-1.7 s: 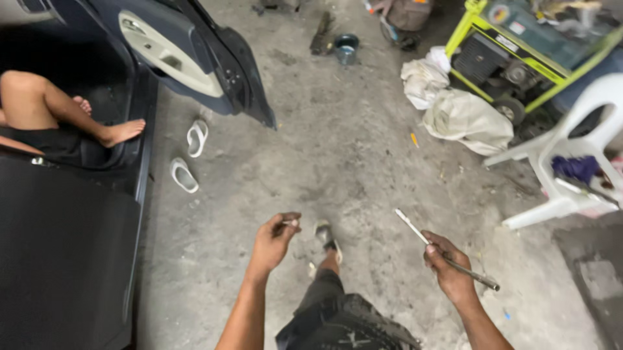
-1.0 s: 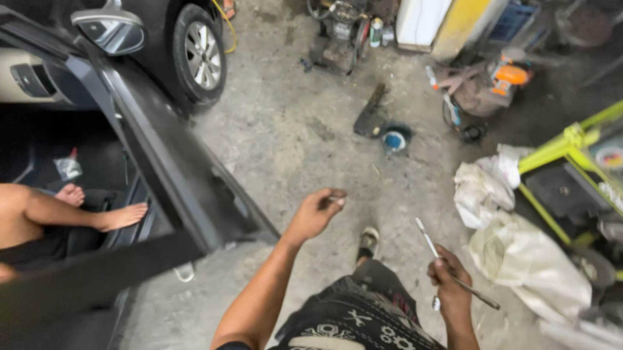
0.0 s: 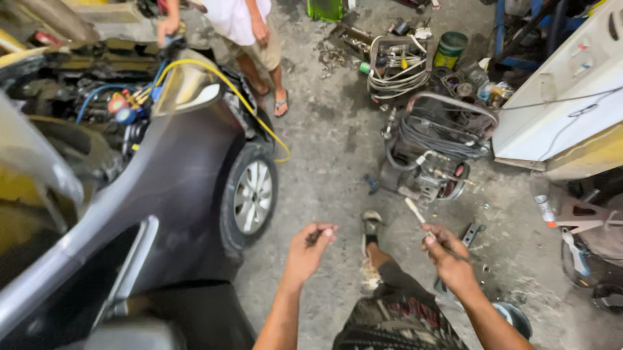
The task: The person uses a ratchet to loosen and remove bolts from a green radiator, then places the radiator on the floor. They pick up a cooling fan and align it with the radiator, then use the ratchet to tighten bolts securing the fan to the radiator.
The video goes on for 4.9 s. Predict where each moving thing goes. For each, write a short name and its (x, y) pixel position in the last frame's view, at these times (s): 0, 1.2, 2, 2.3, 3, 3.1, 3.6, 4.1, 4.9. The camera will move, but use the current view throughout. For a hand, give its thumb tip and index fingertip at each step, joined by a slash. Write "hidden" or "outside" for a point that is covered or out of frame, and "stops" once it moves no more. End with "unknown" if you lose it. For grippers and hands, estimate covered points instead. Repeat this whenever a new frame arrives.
Y-shaped metal socket wrench: (435, 238) outside outside outside (330, 26) (330, 28) (331, 33) stops
left hand: (328, 233)/(331, 230) outside outside outside outside outside outside outside outside
right hand: (428, 239)/(424, 226) outside outside outside (333, 23)/(333, 22) (333, 24)/(333, 23) (336, 29)/(333, 28) (331, 27)/(331, 29) (328, 29)/(329, 30)

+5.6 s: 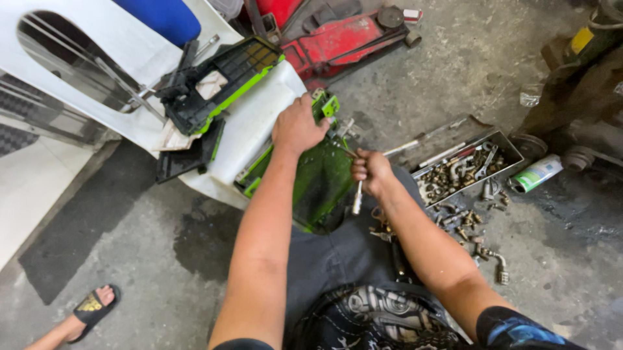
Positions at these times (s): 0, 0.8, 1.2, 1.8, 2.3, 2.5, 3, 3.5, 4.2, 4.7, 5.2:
Y-shaped metal socket wrench: (364, 161) (381, 168) (380, 169) (379, 167) (382, 154) (361, 143) (284, 137) (290, 139) (296, 138) (299, 140) (303, 142)
left hand: (331, 119)/(309, 95) (330, 121)/(308, 98) (331, 122)/(308, 98) (332, 118)/(309, 93) (333, 127)/(320, 82) (346, 151)/(352, 102) (290, 97)/(288, 85) (296, 106)/(294, 94) (302, 111)/(297, 100) (303, 114)/(301, 109) (305, 112)/(301, 110)
right hand: (357, 143)/(349, 150) (374, 154)/(356, 152) (375, 157)/(360, 155) (373, 150)/(362, 151) (374, 157)/(366, 145) (350, 156)/(344, 127) (341, 130)/(339, 144) (339, 128)/(337, 138) stops

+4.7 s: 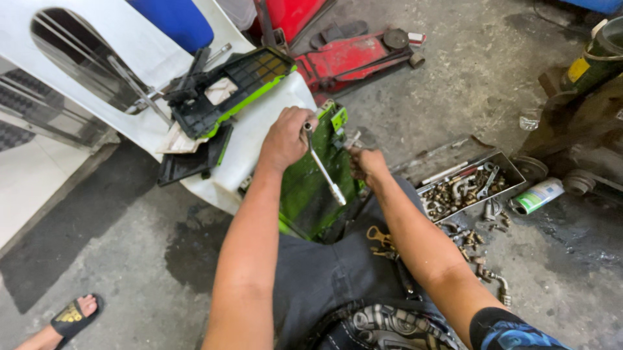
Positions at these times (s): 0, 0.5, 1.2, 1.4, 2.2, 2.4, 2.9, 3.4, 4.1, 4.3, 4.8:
Y-shaped metal socket wrench: (311, 148) (314, 150) (316, 150) (316, 151) (317, 154) (317, 155) (318, 155) (320, 155) stops

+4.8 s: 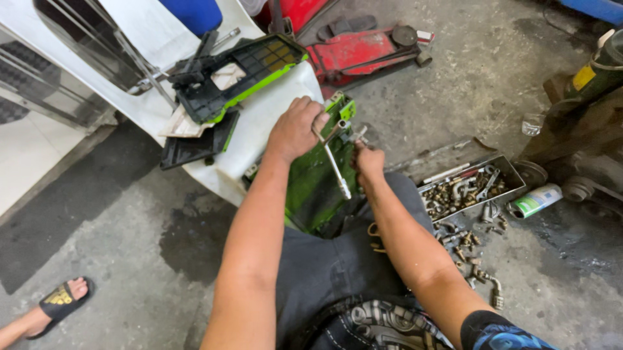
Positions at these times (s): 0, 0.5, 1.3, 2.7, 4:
right hand: (355, 131)/(352, 139) (360, 134)/(358, 144) (356, 136)/(351, 146) (352, 136)/(350, 143) (372, 128)/(363, 151)

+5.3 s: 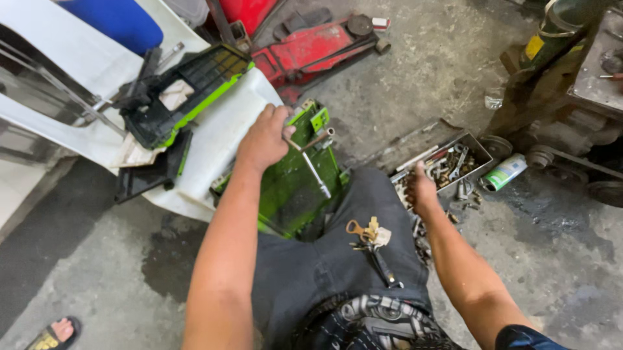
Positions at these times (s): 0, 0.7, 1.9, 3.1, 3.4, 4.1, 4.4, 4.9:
right hand: (414, 157)/(406, 182) (322, 154)/(325, 147) (323, 147)/(326, 141) (323, 146)/(327, 147) (330, 138)/(325, 155) (327, 138)/(323, 157) (327, 138)/(322, 156) (321, 136)/(325, 144)

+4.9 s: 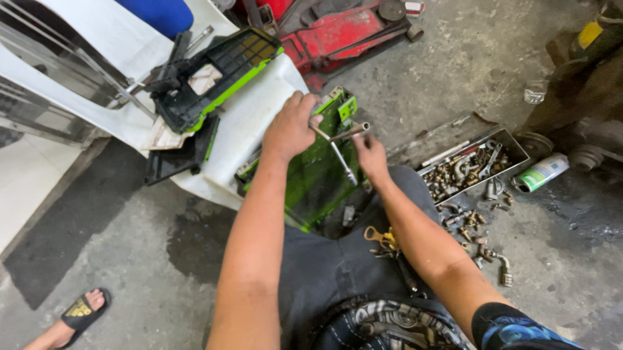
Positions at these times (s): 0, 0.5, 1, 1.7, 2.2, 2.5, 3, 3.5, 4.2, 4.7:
Y-shaped metal socket wrench: (331, 140) (330, 140) (331, 142) (328, 146) (475, 269) (430, 261) (394, 223) (390, 210) (392, 219) (395, 225)
green radiator: (311, 165) (311, 165) (311, 165) (308, 181) (313, 183) (290, 215) (265, 217) (266, 216) (264, 215) (269, 218)
left hand: (323, 117)/(319, 100) (321, 117)/(317, 99) (318, 121)/(313, 105) (307, 131)/(305, 103) (311, 138)/(301, 112) (268, 188)/(257, 160) (235, 198)/(219, 187) stops
right hand: (351, 124)/(354, 134) (354, 128)/(347, 144) (357, 144)/(359, 147) (318, 150)/(318, 135) (450, 255)/(452, 261) (426, 254)/(420, 262) (390, 214)/(382, 221) (388, 202)/(387, 215) (389, 208)/(382, 220) (401, 228)/(391, 213)

